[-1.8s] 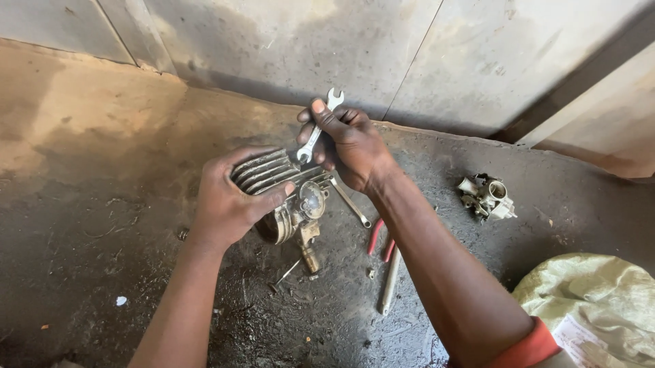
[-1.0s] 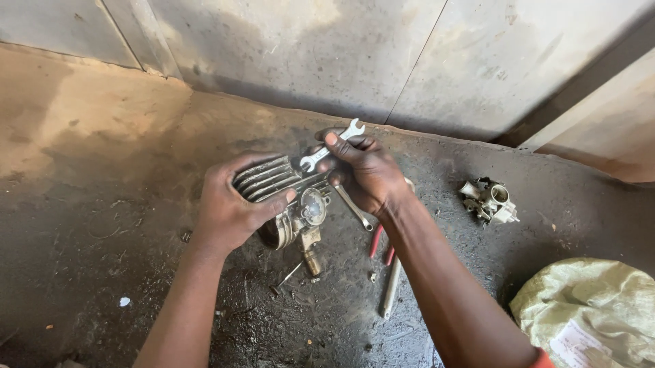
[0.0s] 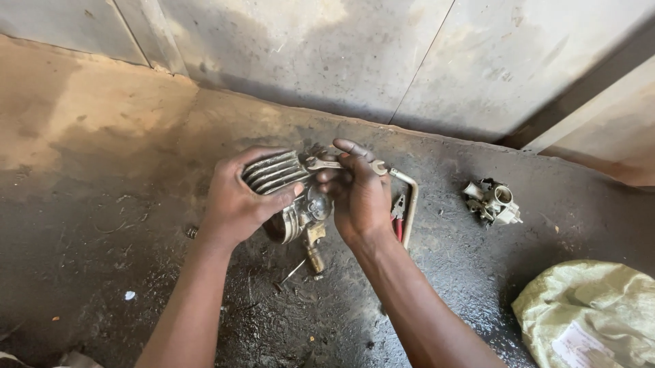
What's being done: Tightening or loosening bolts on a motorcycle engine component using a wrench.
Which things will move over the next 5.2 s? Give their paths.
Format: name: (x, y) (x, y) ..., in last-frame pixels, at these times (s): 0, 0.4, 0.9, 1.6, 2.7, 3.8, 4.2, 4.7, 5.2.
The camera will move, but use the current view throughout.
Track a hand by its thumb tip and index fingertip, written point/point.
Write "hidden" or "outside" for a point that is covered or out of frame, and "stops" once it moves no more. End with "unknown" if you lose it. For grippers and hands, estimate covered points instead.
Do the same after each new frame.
small silver open-end wrench: (346, 166) (340, 173) (299, 123) (345, 155) (317, 124) (347, 165) (310, 151) (327, 132) (342, 148)
right hand: (341, 158)/(336, 146) (328, 166)/(314, 162) (289, 122)/(285, 131) (348, 143)/(347, 153) (298, 107)/(304, 129) (351, 156)/(334, 159) (292, 152)/(299, 167) (315, 109)/(324, 132) (345, 136)/(334, 142)

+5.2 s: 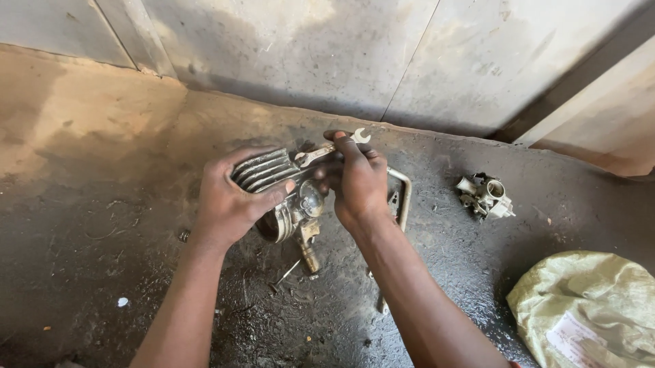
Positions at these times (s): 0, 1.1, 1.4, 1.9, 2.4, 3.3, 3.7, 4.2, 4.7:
small silver open-end wrench: (333, 147) (298, 137) (293, 126) (303, 127) (315, 134) (314, 145) (322, 153) (332, 165) (331, 166)
left hand: (290, 193)/(281, 156) (290, 192)/(284, 155) (289, 192)/(282, 159) (290, 194)/(281, 158) (288, 194)/(281, 157) (290, 201)/(283, 163) stops
right hand: (335, 134)/(325, 141) (283, 145)/(292, 155) (266, 128)/(281, 149) (282, 114)/(300, 136) (298, 112)/(315, 137) (300, 131)/(323, 132) (318, 132)/(326, 142) (334, 156)/(332, 169) (311, 172)/(322, 160)

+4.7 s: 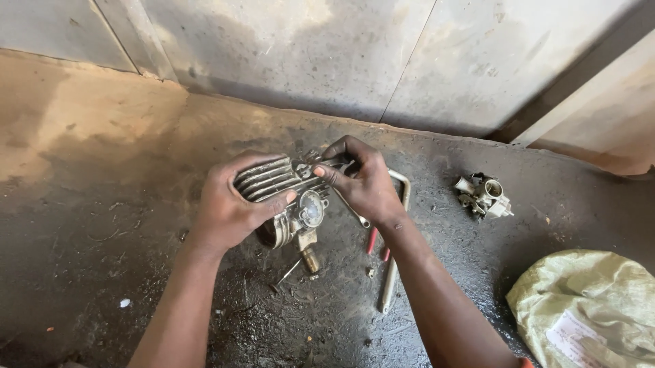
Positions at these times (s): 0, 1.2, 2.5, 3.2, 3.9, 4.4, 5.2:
left hand: (288, 204)/(284, 166) (289, 195)/(285, 160) (292, 206)/(284, 164) (294, 204)/(287, 164) (293, 198)/(284, 161) (289, 195)/(282, 158) (294, 191)/(283, 156)
right hand: (310, 172)/(321, 161) (305, 172)/(313, 197) (308, 168)/(319, 173) (315, 168)/(316, 167) (314, 175)/(312, 175) (312, 169)/(306, 169) (305, 174)/(305, 170)

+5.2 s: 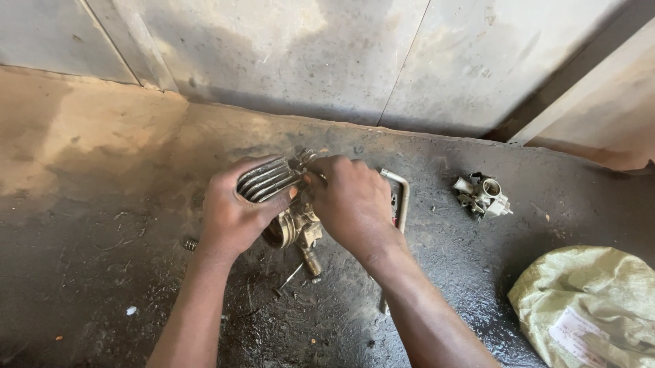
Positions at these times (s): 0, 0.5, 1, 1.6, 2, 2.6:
small silver open-end wrench: (320, 177) (320, 178) (328, 184) (338, 190) (332, 187) (504, 189)
finned metal engine cylinder head: (287, 197) (289, 198) (295, 205) (300, 212) (288, 206) (286, 201)
left hand: (295, 195)/(283, 161) (299, 197)/(285, 162) (304, 208)/(289, 170) (303, 224)/(292, 179) (290, 216)/(281, 174) (296, 205)/(281, 168)
right hand: (305, 178)/(305, 174) (303, 178)/(308, 178) (315, 187)/(314, 181) (331, 197)/(322, 186) (317, 190)/(313, 180) (476, 180)/(466, 193)

